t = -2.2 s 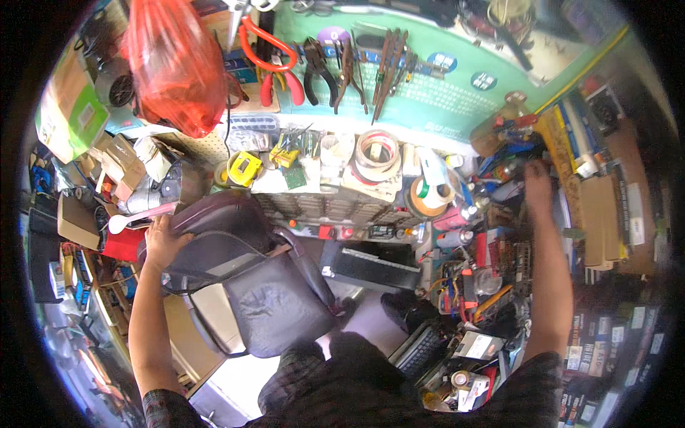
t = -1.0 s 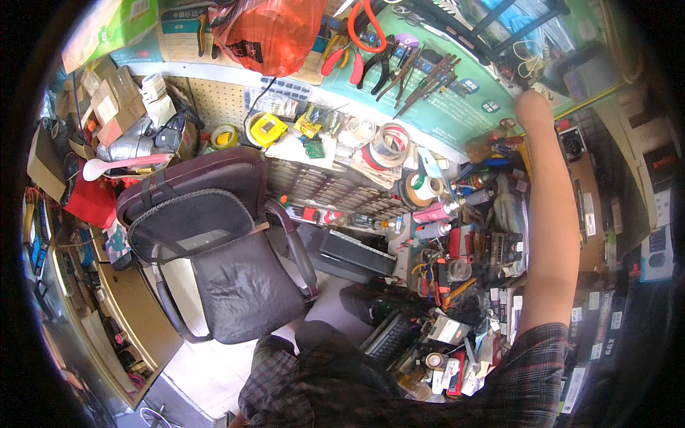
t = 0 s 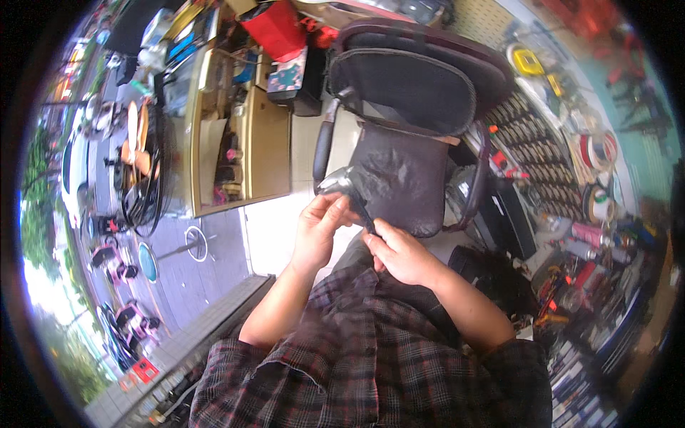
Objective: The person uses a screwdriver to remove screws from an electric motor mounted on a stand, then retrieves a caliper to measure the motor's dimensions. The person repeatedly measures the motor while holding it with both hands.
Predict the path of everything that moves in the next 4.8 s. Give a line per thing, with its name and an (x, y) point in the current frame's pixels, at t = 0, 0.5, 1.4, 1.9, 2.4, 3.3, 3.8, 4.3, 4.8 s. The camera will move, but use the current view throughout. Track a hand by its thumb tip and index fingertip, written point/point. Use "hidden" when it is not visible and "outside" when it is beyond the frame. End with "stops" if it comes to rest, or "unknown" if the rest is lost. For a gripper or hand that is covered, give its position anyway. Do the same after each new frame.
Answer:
dark vernier caliper: (364, 217) (294, 236) (173, 267) (142, 267) (129, 244) (121, 194) (127, 165) stops
left hand: (340, 202)/(346, 196) (287, 251)/(295, 238) (277, 296)/(281, 298) (211, 286)/(215, 285) (230, 301)/(234, 301) (166, 275)/(165, 273) (139, 189)/(141, 186) (138, 163)/(141, 155) (133, 163)/(134, 156)
right hand: (365, 237)/(367, 236) (285, 241)/(299, 253) (172, 271)/(181, 272) (140, 269)/(145, 271) (126, 241)/(131, 248) (118, 192)/(121, 195) (124, 163)/(127, 167) stops

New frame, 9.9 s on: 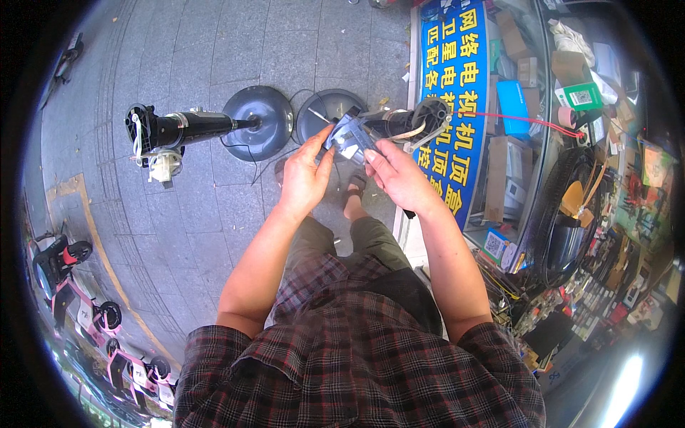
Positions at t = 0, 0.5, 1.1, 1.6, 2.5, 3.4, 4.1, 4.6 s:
dark vernier caliper: (367, 146) (367, 146) (367, 146) (367, 146) (366, 197) (295, 219) (156, 195) (160, 191)
silver fan motor with black plate: (164, 166) (164, 166) (164, 166) (164, 166) (164, 166) (154, 161) (133, 199) (136, 195)
right hand: (366, 153)/(367, 162) (366, 155)/(365, 160) (366, 156)/(367, 160) (367, 153)/(366, 160) (368, 209)/(372, 209) (296, 232)/(304, 229) (156, 204)/(168, 213) (158, 204)/(170, 202)

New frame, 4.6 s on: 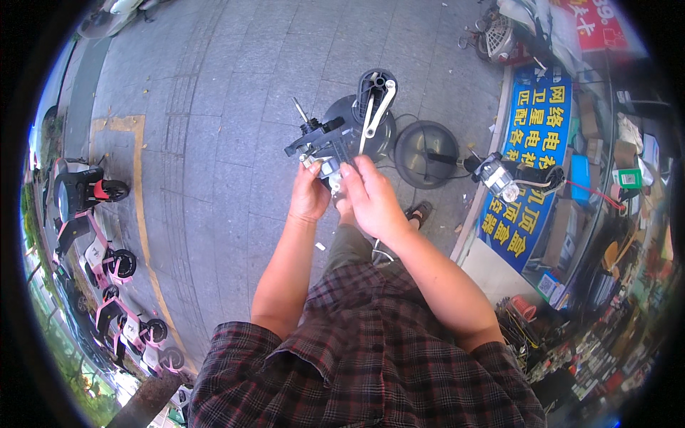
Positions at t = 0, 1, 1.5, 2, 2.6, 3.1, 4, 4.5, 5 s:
dark vernier caliper: (345, 157) (358, 159) (360, 158) (364, 158) (365, 158) (364, 157) (390, 172) (472, 222) (479, 228)
silver fan motor with black plate: (320, 149) (332, 148) (337, 150) (342, 150) (343, 152) (342, 150) (336, 147) (340, 142) (344, 143)
left hand: (320, 163)/(322, 144) (329, 166)/(316, 136) (334, 163)/(328, 141) (335, 162)/(337, 148) (337, 160)/(339, 147) (337, 163)/(334, 144) (319, 152)/(332, 141) (314, 138)/(331, 127) (313, 153)/(333, 146)
right hand: (343, 169)/(348, 172) (358, 170)/(359, 183) (358, 166)/(356, 174) (361, 166)/(359, 177) (362, 166)/(358, 174) (362, 166)/(359, 175) (390, 185)/(393, 184) (471, 221)/(462, 218) (484, 229)/(472, 226)

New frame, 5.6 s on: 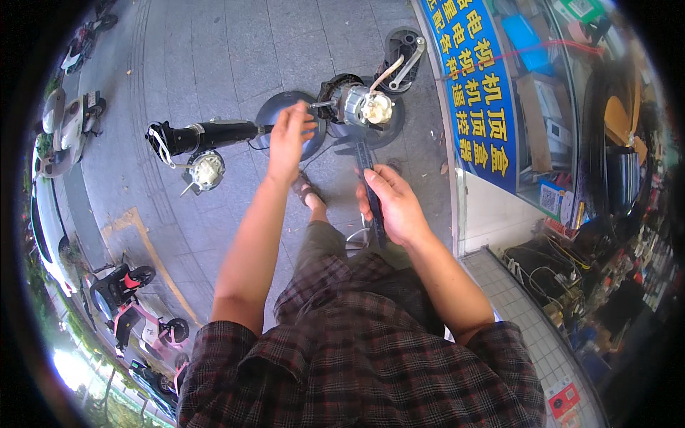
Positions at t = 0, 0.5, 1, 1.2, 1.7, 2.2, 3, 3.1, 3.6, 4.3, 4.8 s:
dark vernier caliper: (368, 177) (384, 194) (398, 186) (394, 180) (383, 165) (390, 156) (392, 155) (391, 155) (386, 158) stops
left hand: (301, 106)/(303, 105) (321, 72)/(339, 95) (334, 121)/(320, 105) (333, 125)/(308, 103) (331, 127)/(305, 101) (336, 133)/(299, 102) (331, 130)/(302, 105) stops
right hand: (370, 171)/(358, 176) (387, 198)/(379, 203) (400, 182)/(394, 198) (390, 181)/(387, 199) (385, 165)/(386, 184) (394, 166)/(396, 183) (392, 178)/(392, 179) (391, 178)/(392, 179) (387, 173)/(391, 172) stops

